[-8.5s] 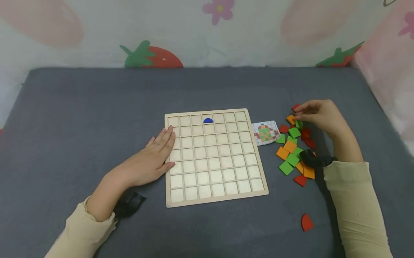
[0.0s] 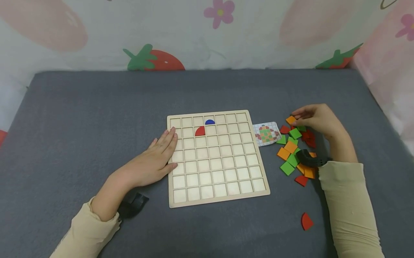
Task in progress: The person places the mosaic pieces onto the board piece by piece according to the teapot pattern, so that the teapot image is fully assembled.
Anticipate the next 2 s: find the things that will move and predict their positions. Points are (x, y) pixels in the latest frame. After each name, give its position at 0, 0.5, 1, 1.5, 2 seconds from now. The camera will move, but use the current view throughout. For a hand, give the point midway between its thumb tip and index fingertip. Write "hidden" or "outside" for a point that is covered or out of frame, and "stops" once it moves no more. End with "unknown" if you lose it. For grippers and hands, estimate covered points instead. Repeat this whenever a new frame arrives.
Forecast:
orange square tile: (291, 120) (292, 120) (294, 117) (293, 114) (269, 107)
right hand: (284, 119) (284, 121) (287, 114) (284, 112) (261, 107)

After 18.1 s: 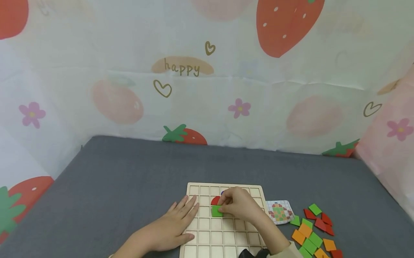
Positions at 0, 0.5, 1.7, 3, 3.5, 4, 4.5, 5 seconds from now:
green square tile: (315, 209) (315, 209) (315, 209) (315, 210) (318, 211) (303, 189) (259, 187) (239, 192)
right hand: (215, 203) (215, 204) (301, 199) (304, 203) (310, 206) (293, 187) (256, 185) (236, 190)

